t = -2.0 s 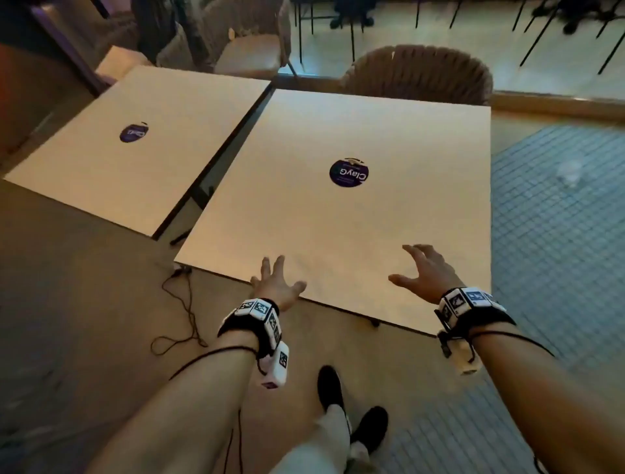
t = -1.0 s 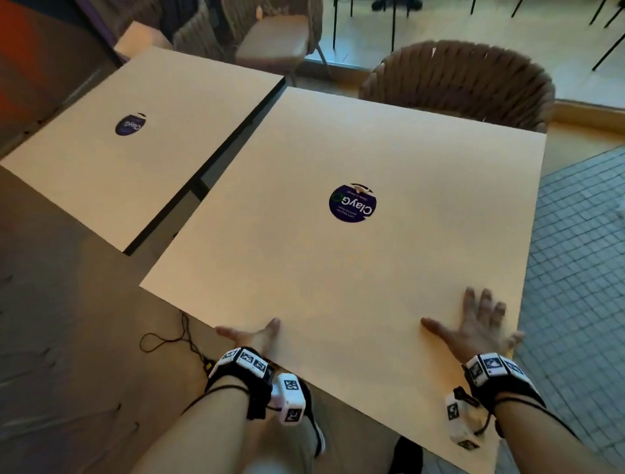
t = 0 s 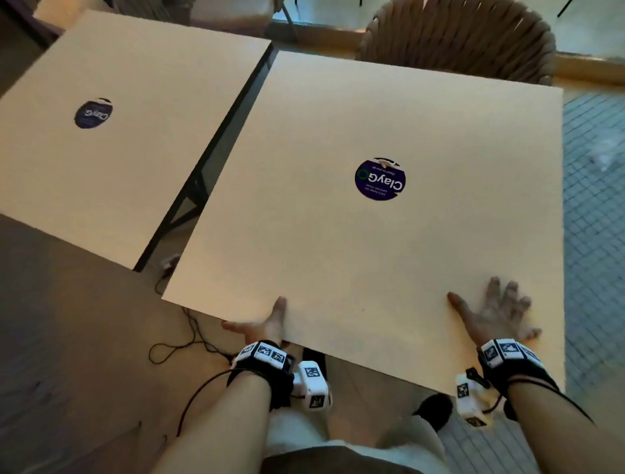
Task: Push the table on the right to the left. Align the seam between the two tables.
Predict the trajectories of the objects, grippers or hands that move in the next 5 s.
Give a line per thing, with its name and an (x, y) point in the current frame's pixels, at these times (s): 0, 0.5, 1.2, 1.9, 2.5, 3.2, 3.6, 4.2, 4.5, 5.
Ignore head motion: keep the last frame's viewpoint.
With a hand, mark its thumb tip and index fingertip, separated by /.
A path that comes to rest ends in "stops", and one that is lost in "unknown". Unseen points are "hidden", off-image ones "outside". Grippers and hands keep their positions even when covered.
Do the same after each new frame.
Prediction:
square beige table with round purple sticker: (380, 180) (376, 179) (345, 179) (328, 181) (323, 183) (328, 172) (301, 169) (290, 168) (296, 170) (309, 168)
left hand: (283, 300)/(223, 329) (276, 290)/(224, 315) (208, 265)/(203, 284) (182, 264)/(190, 279) (179, 280)/(186, 293) (189, 271)/(190, 291) (149, 272)/(152, 284) (120, 247)/(122, 261) (127, 254)/(118, 261) (127, 251)/(130, 264)
right hand: (448, 295)/(492, 281) (424, 297)/(474, 290) (397, 364)/(437, 383) (363, 352)/(352, 365) (360, 346)/(350, 369) (345, 329)/(352, 359) (244, 307)/(245, 327) (169, 281)/(165, 292) (167, 278)/(170, 285) (169, 275)/(175, 283)

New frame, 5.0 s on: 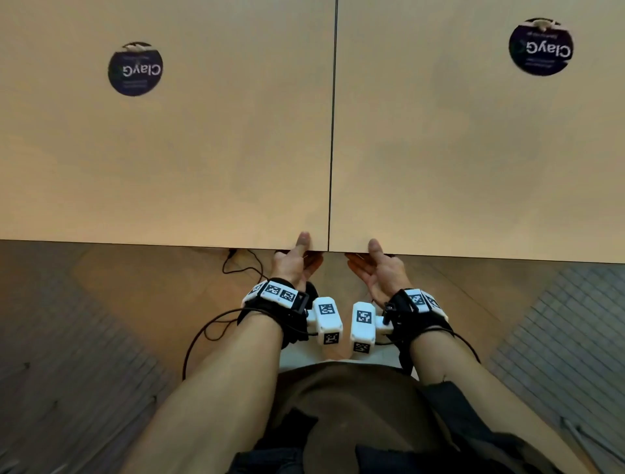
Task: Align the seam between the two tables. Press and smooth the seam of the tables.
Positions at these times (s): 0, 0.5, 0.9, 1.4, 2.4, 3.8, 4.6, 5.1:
square beige table with round purple sticker: (540, 48) (541, 50) (540, 51) (542, 48) (517, 56) stops
left hand: (309, 233)/(305, 247) (310, 235)/(303, 249) (310, 234)/(315, 247) (310, 232)/(318, 251) (316, 253)/(311, 218) outside outside outside
right hand: (371, 243)/(363, 251) (370, 241)/(365, 251) (369, 240)/(358, 248) (370, 239)/(359, 250) (343, 256)/(344, 218) outside outside outside

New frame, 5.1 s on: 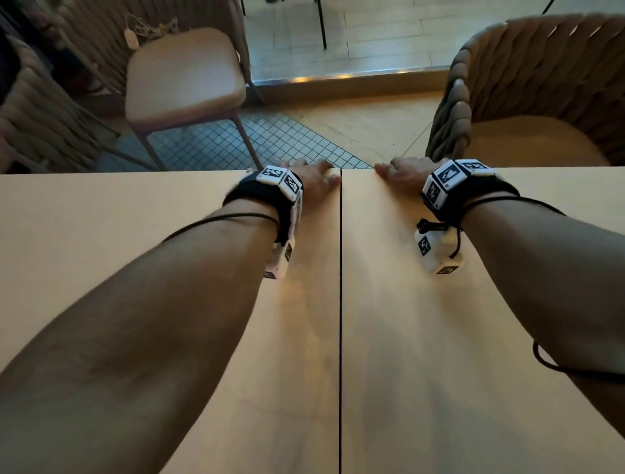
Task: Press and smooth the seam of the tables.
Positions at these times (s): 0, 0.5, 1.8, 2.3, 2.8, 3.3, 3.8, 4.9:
left hand: (338, 178)/(324, 167) (322, 185)/(318, 158) (327, 278)/(320, 235) (294, 348)/(283, 299) (317, 219)/(306, 180) (335, 195)/(314, 163) (335, 195)/(314, 161) (333, 257)/(326, 219)
right hand: (379, 161)/(396, 165) (355, 184)/(365, 161) (357, 275)/(359, 240) (420, 338)/(427, 292) (394, 204)/(396, 182) (395, 179)/(396, 167) (384, 184)/(385, 166) (381, 276)/(385, 239)

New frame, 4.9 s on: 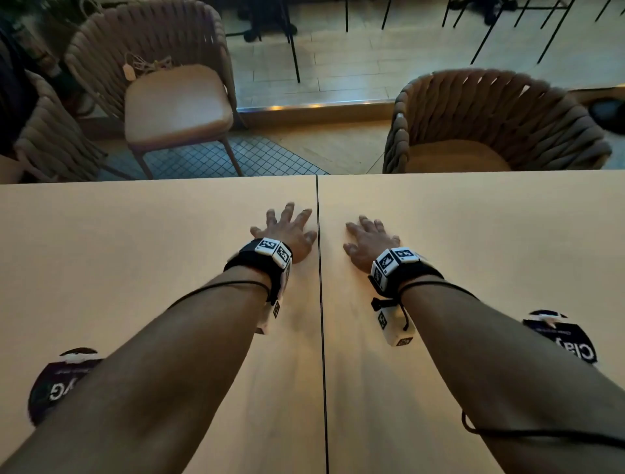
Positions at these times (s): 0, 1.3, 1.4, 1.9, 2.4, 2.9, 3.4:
left hand: (314, 231)/(308, 207) outside/(512, 455) outside unknown
right hand: (347, 244)/(349, 221) outside/(621, 418) outside unknown

